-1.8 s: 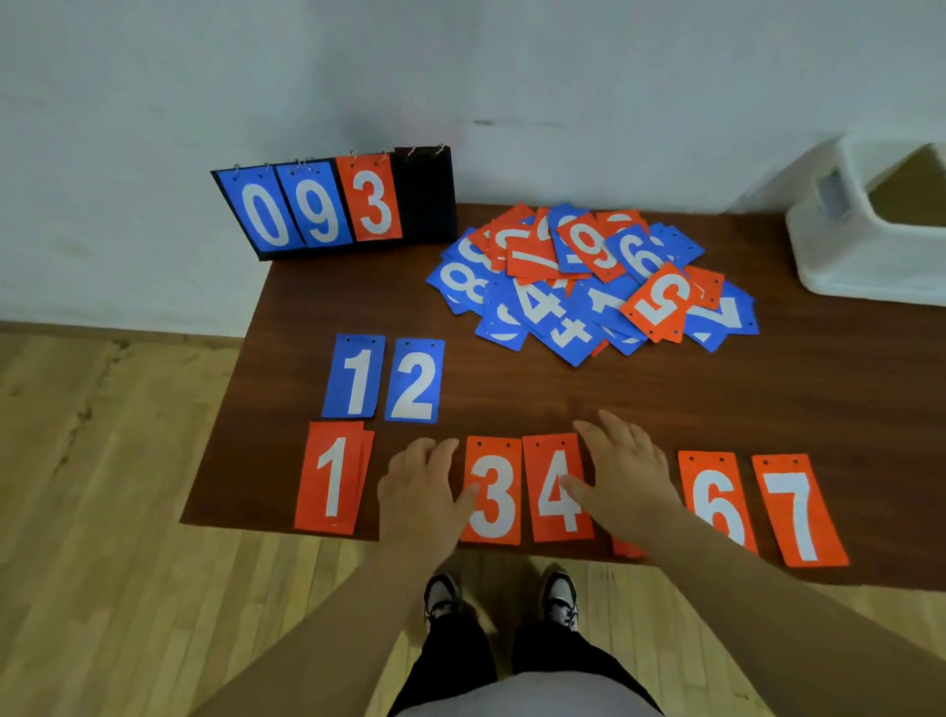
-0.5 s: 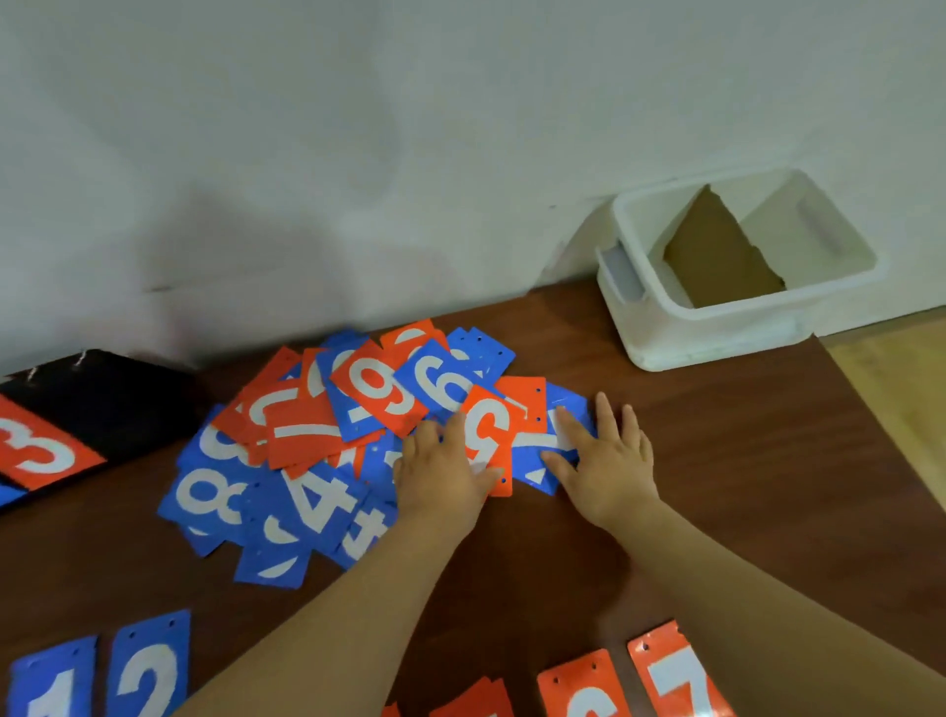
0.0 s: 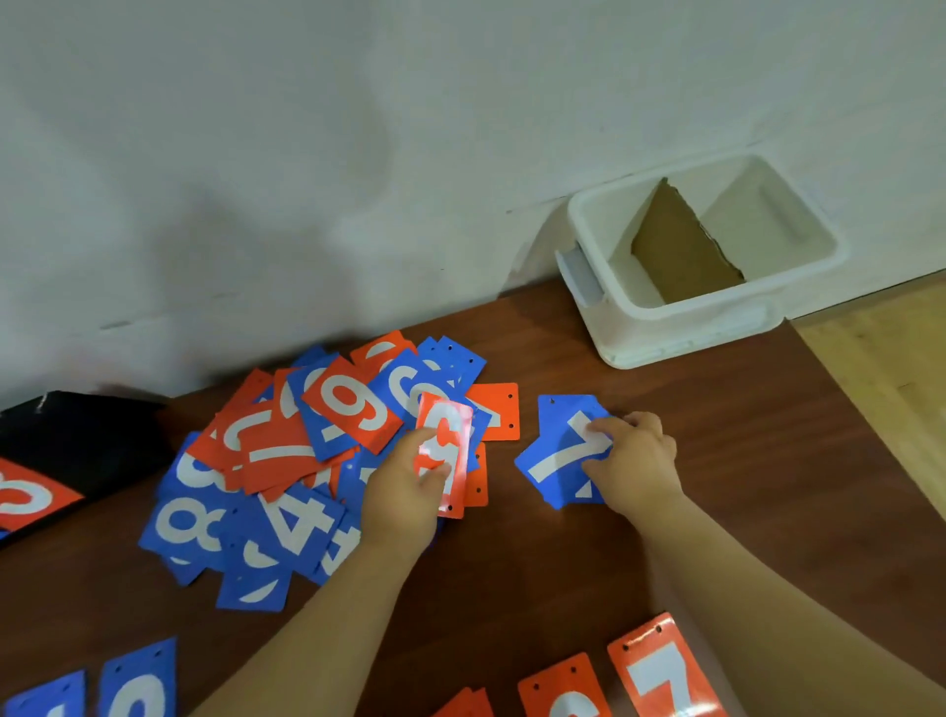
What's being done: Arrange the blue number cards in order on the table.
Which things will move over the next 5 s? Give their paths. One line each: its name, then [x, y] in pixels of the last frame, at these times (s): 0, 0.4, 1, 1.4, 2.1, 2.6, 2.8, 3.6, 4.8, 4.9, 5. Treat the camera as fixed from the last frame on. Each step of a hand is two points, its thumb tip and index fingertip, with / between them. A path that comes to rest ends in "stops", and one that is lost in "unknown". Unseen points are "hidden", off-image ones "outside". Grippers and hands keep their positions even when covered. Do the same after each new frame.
red 5 card: [442, 454] [415, 467] [405, 510] [320, 643] outside outside outside outside outside stops
blue 7 card: [566, 451] [561, 450] [580, 439] [457, 659] outside outside outside outside [593, 581] stops
blue 1 card: [569, 409] [569, 409] [569, 409] [569, 409] [569, 409] [569, 409] [569, 409] [569, 409] [569, 409] [569, 409] [573, 441]
left hand: [440, 458]/[426, 425] [397, 469]/[399, 437] [385, 521]/[393, 478] [300, 646]/[305, 609] outside outside outside outside [388, 613]/[363, 559] [390, 569]/[361, 517] [399, 530]/[374, 473]
right hand: [596, 461]/[593, 423] [582, 456]/[599, 424] [621, 431]/[617, 412] [441, 619]/[434, 593] outside outside outside outside [580, 524]/[597, 489] [560, 491]/[593, 458] [546, 474]/[597, 442]

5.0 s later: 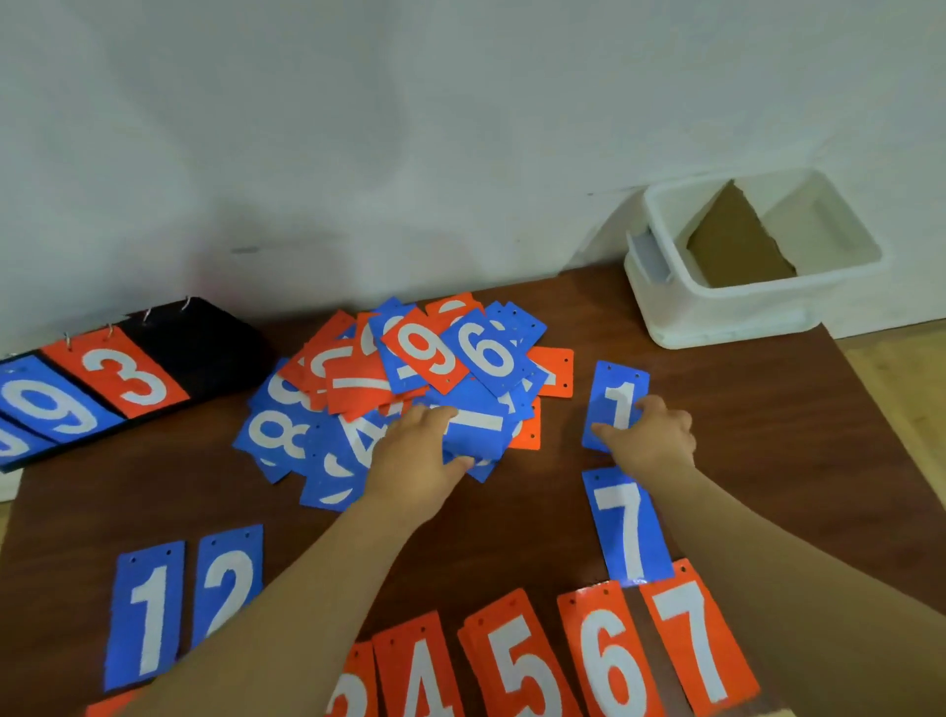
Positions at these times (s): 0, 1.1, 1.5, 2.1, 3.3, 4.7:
blue 1 card: [616, 405] [602, 394] [514, 478] [254, 636] [167, 599] [167, 599]
blue 1 card: [469, 421] [468, 403] [423, 481] outside [161, 582] [136, 582]
left hand: [470, 450]/[451, 402] [437, 387]/[442, 356] [418, 491]/[402, 461] outside [101, 623]/[111, 582] [371, 430]/[322, 396]
right hand: [594, 427]/[640, 407] [601, 395]/[608, 377] [507, 496]/[516, 467] [265, 644]/[230, 634] [236, 634]/[246, 605] [527, 394]/[551, 358]

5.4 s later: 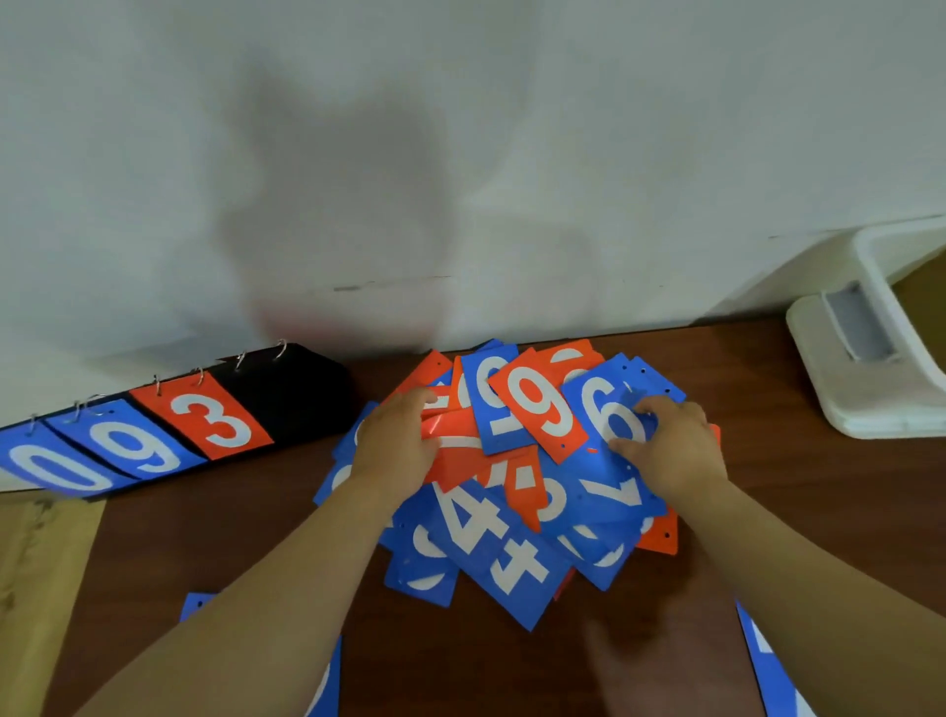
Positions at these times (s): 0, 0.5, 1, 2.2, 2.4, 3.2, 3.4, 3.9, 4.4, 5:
red 7 card: [448, 442] [408, 476] [470, 637] outside outside [845, 665] [852, 666] outside outside outside
blue 9 card: [612, 412] [611, 435] outside outside outside outside outside outside stops
left hand: [446, 436]/[433, 394] [346, 486]/[351, 461] outside/[409, 700] outside outside outside outside outside outside outside
right hand: [611, 439]/[637, 410] [660, 445]/[654, 428] outside outside outside outside outside outside outside outside/[809, 673]

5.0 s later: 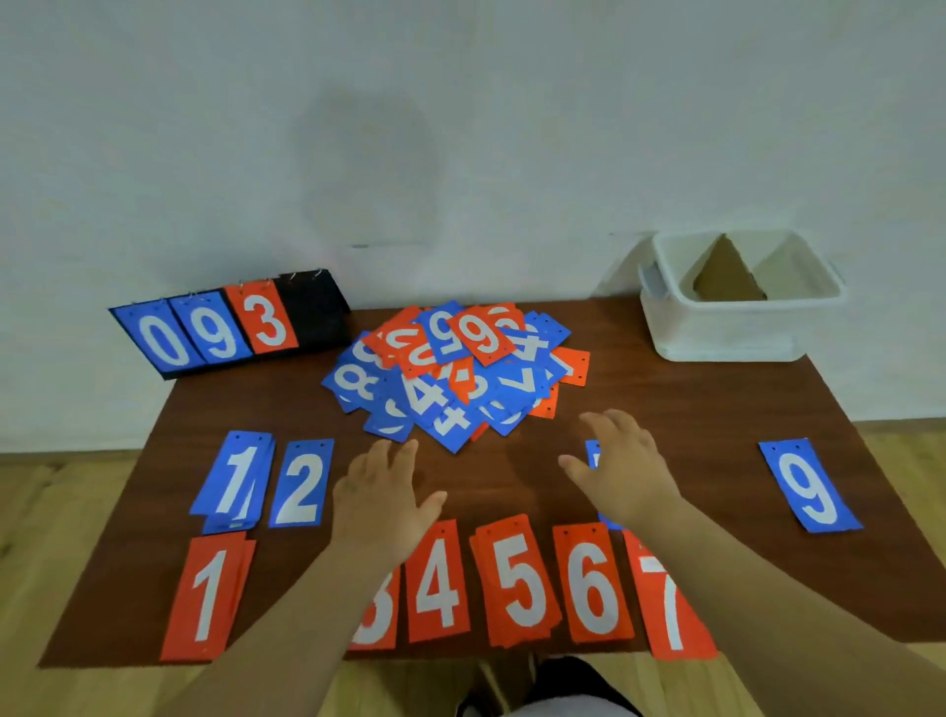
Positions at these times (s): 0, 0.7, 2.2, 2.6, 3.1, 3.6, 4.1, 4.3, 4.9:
blue 4 card: [449, 421] [452, 418] [452, 415] [420, 456] [487, 446] [496, 451] [504, 452] [482, 466] [395, 471]
blue 7 card: [517, 381] [520, 381] [585, 398] [555, 460] [643, 449] [614, 467] stops
left hand: [447, 488]/[412, 434] [471, 413]/[442, 380] [441, 444]/[449, 431] [408, 474]/[411, 459] [485, 463]/[474, 434] [502, 469]/[489, 441] [498, 476]/[495, 456] [474, 494]/[471, 478] [359, 502]/[362, 487]
right hand: [563, 455]/[584, 413] [536, 373]/[557, 353] [628, 397]/[628, 381] [604, 442]/[595, 426] [677, 413]/[654, 401] [611, 422]/[607, 404] [532, 442]/[520, 425] [509, 455]/[498, 438] [412, 466]/[409, 451]

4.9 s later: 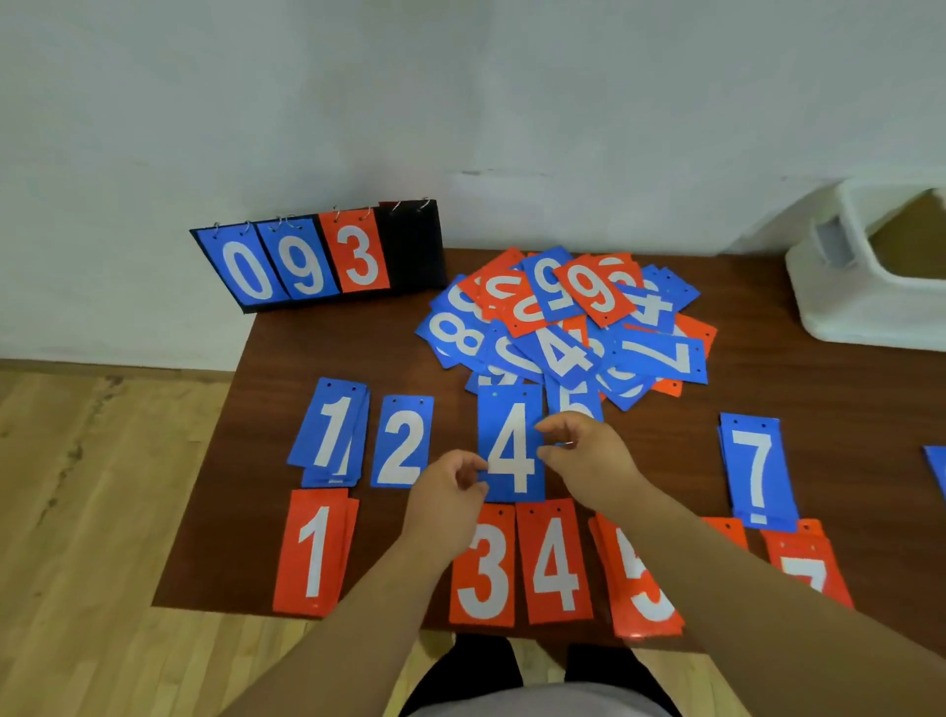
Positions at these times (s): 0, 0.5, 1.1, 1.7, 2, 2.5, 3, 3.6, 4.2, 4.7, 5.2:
blue 4 card: [511, 444] [526, 441] [520, 442] [532, 454] [531, 469] [531, 469] [531, 469] [531, 469] [531, 469] [531, 469] hidden
blue 5 card: [573, 401] [575, 414] [629, 428] [606, 451] stops
blue 4 card: [563, 352] [563, 352] [563, 352] [563, 352] [569, 354] [570, 342] [563, 341] [505, 390] [655, 373] [699, 422] [539, 446]
blue 7 card: [661, 355] [661, 355] [661, 355] [661, 355] [649, 352] [663, 364] [644, 353] [532, 418] [607, 429] [537, 429] [400, 480]
left hand: [481, 478]/[485, 462] [498, 463]/[500, 450] [531, 442]/[518, 412] [554, 419]/[537, 385] [590, 382]/[570, 335] [574, 364]/[577, 352] [551, 348]/[565, 337] [498, 409]/[507, 386] [596, 428]/[609, 410] [533, 448]/[523, 412] [370, 505]/[367, 467]
right hand: [541, 444]/[540, 428] [565, 430]/[607, 409] [636, 437]/[645, 424] [629, 418]/[644, 403] [658, 361]/[673, 334] [683, 362]/[687, 335] [683, 347]/[675, 330] [556, 379]/[542, 358] [707, 387]/[694, 370] [759, 384]/[737, 369] [557, 393]/[539, 393]

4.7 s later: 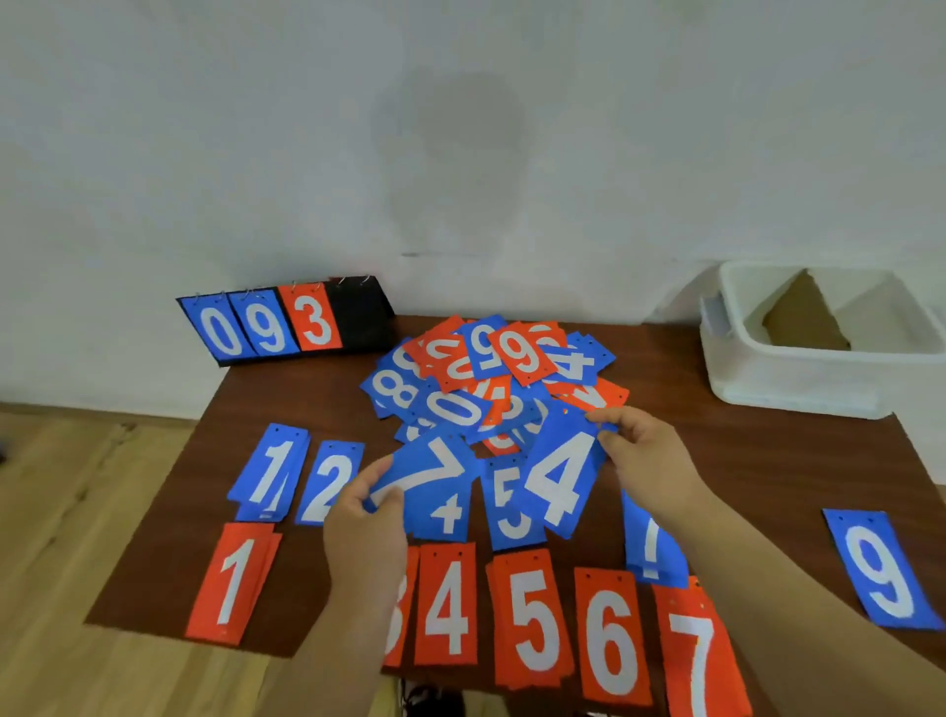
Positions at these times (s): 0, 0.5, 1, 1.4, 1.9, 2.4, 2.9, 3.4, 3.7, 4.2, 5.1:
blue 4 card: [560, 469] [441, 491] [447, 482] stops
blue 7 card: [418, 470] [300, 515] [414, 496] [605, 512] [660, 523] stops
blue 0 card: [452, 408] [452, 408] [452, 408] [452, 408] [452, 408] [452, 408] [452, 408] [467, 414] [465, 408] [469, 374] [382, 545]
red 4 card: [593, 395] [593, 395] [593, 395] [593, 395] [593, 395] [593, 395] [593, 395] [589, 397] [598, 400] [599, 383] [404, 530]
left hand: [395, 482]/[390, 451] [264, 532]/[264, 497] [393, 499]/[388, 475] [570, 511]/[581, 496] [632, 518]/[619, 495] [473, 451]/[446, 412] [441, 415]/[425, 376] [465, 427]/[474, 390] [473, 401]/[474, 387] [460, 345]/[471, 331] [371, 518]/[363, 484]
right hand: [608, 434]/[588, 420] [459, 442]/[447, 442] [441, 498]/[437, 494] [638, 531]/[637, 511] [699, 509]/[699, 488] [600, 451]/[614, 420] [569, 401]/[592, 391] [585, 402]/[610, 382] [613, 406]/[619, 390] [635, 386]/[625, 372] [449, 504]/[439, 489]

